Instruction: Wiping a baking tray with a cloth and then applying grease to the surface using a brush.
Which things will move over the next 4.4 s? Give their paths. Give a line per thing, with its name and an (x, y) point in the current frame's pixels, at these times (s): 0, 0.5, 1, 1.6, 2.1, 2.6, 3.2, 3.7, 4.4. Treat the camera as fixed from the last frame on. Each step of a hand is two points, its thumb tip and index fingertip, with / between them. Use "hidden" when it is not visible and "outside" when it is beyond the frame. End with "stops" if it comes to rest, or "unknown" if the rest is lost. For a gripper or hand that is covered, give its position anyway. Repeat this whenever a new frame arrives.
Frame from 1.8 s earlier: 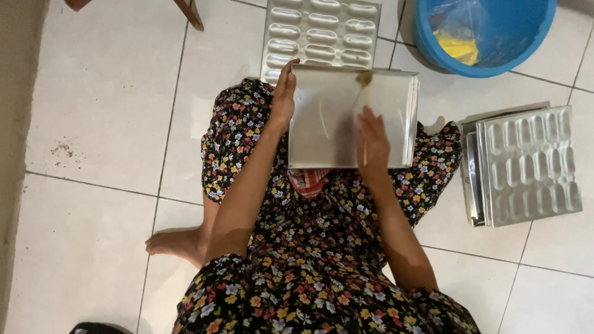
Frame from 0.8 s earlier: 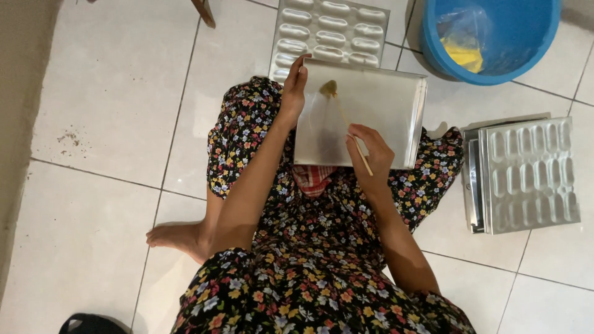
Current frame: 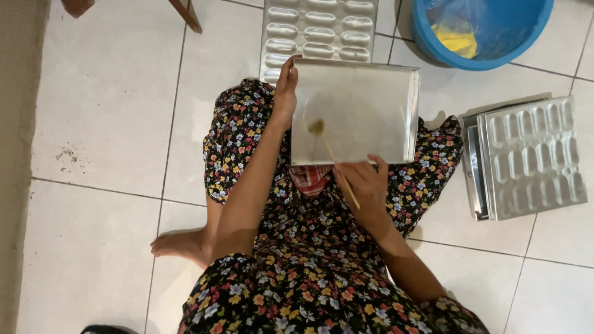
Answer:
flat rectangular metal baking tray: (355, 113) (352, 114) (346, 121) (349, 116) (350, 114) (351, 112) (350, 114) stops
wooden-handled pastry brush: (336, 164) (327, 152) (401, 109) (406, 180) (431, 174) (415, 169) (380, 168) (333, 103) (325, 149)
left hand: (293, 68)/(301, 56) (295, 69)/(295, 57) (292, 80)/(289, 68) (287, 74)/(289, 63) (294, 71)/(297, 60) (295, 67)/(298, 54) (290, 68)/(297, 58) (288, 67)/(294, 57) (289, 71)/(296, 68)
right hand: (334, 172)/(333, 166) (326, 161)/(326, 155) (399, 111)/(398, 109) (403, 180)/(405, 184) (427, 179)/(429, 176) (417, 178)/(413, 171) (387, 175)/(380, 168) (332, 107)/(328, 105) (325, 154)/(325, 153)

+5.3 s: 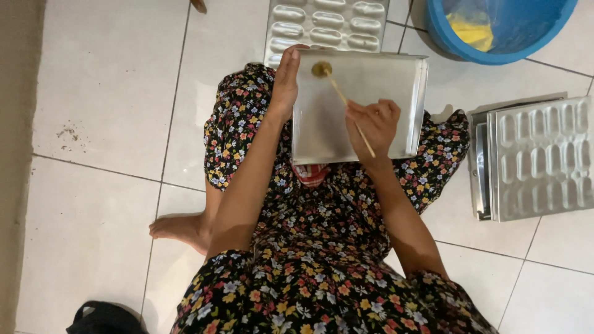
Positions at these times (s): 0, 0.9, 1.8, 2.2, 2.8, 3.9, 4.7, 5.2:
wooden-handled pastry brush: (345, 109) (371, 106) (418, 174) (441, 182) (393, 167) (328, 166) (415, 117) (413, 119)
right hand: (346, 109)/(345, 109) (375, 106)/(373, 108) (415, 175)/(416, 174) (433, 185)/(435, 180) (393, 176)/(390, 169) (326, 172)/(326, 173) (416, 118)/(416, 120) (416, 116)/(413, 127)

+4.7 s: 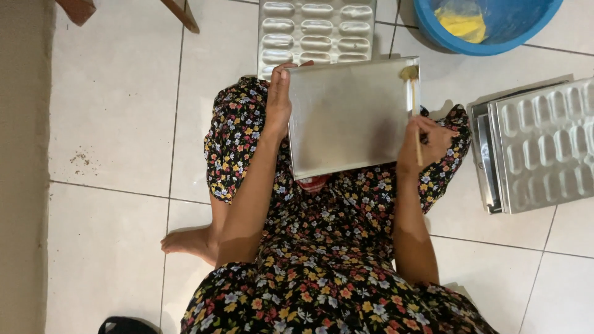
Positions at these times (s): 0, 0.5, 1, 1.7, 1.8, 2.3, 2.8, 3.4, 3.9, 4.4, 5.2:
wooden-handled pastry brush: (414, 115) (412, 118) (410, 127) (329, 147) (329, 150) (322, 158) (332, 162) (390, 153) (386, 154) (391, 160) (329, 187)
left hand: (284, 70)/(299, 64) (287, 69)/(300, 63) (280, 71)/(293, 66) (280, 72)/(292, 67) (277, 72)/(290, 67) (279, 72)/(291, 67) (280, 70)/(292, 65) (279, 69)/(292, 65) (280, 71)/(293, 67) (272, 77)/(285, 79) (279, 80)/(291, 81)
right hand: (416, 115)/(416, 118) (414, 114)/(413, 125) (413, 125)/(407, 133) (329, 149)/(329, 154) (331, 151)/(335, 157) (334, 156)/(329, 159) (354, 155)/(359, 164) (394, 148)/(397, 156) (388, 151)/(389, 158) (394, 155)/(395, 163) (328, 180)/(326, 186)

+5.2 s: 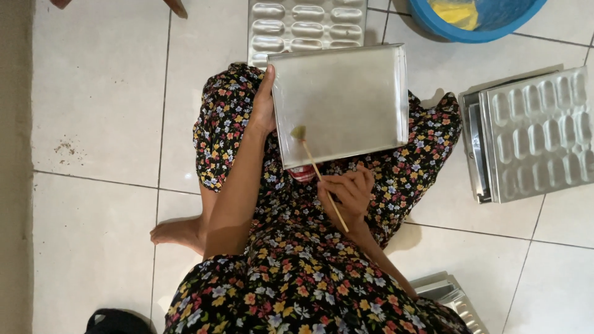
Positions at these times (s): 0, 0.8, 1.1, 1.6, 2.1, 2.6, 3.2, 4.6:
wooden-handled pastry brush: (321, 179) (374, 167) (386, 164) (401, 153) (418, 157) (409, 160) (409, 153) (307, 115)
left hand: (268, 69)/(281, 70) (271, 68)/(275, 69) (269, 68)/(271, 68) (270, 66)/(272, 65) stops
right hand: (320, 172)/(317, 178) (370, 167)/(373, 171) (383, 163)/(388, 167) (397, 152)/(401, 154) (415, 159)/(424, 155) (405, 161)/(411, 156) (407, 151)/(413, 145) (304, 120)/(306, 122)

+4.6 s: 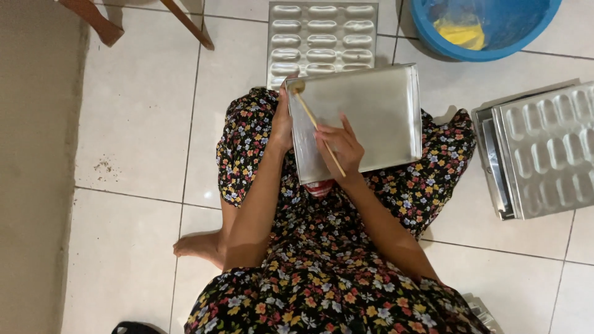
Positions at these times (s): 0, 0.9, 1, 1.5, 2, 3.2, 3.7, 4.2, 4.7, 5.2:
flat rectangular metal baking tray: (355, 122) (351, 130) (352, 136) (358, 143) (361, 146) (365, 143) (362, 137) (361, 133) (368, 129) (365, 135)
wooden-handled pastry brush: (319, 129) (338, 163) (364, 145) (390, 128) (375, 124) (418, 129) (411, 188) (412, 202) (419, 173) (394, 195)
left hand: (280, 91)/(288, 83) (295, 102)/(304, 92) (297, 111)/(313, 102) (337, 114)/(347, 91) (334, 102)/(332, 75) (330, 109)/(317, 81) (325, 103)/(313, 77) (322, 102)/(310, 78) (332, 99)/(320, 68) (328, 105)/(317, 78)
right hand: (316, 134)/(318, 135) (338, 165)/(336, 169) (363, 145)/(362, 149) (385, 125)/(394, 128) (373, 120)/(378, 126) (422, 124)/(415, 126) (405, 186)/(408, 191) (409, 202)/(409, 206) (415, 173)/(416, 178) (398, 214)/(394, 200)

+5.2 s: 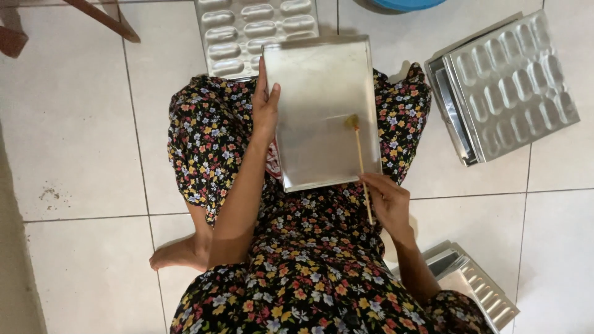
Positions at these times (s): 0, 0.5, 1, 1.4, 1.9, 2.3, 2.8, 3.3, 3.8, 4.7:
wooden-handled pastry brush: (362, 170) (322, 123) (320, 99) (296, 111) (292, 103) (315, 186) (318, 160) (315, 119) (323, 84) (282, 113)
left hand: (279, 87)/(262, 60) (272, 87)/(262, 65) (272, 89)/(264, 65) (270, 88)/(264, 64) (269, 90)/(263, 68) (260, 85)/(253, 62) stops
right hand: (369, 188)/(362, 175) (339, 143)/(328, 130) (336, 121)/(327, 106) (305, 134)/(299, 122) (297, 123)/(294, 112) (325, 199)/(322, 195) (324, 178)/(320, 168) (322, 138)/(320, 130) (327, 103)/(325, 93) (290, 133)/(286, 123)

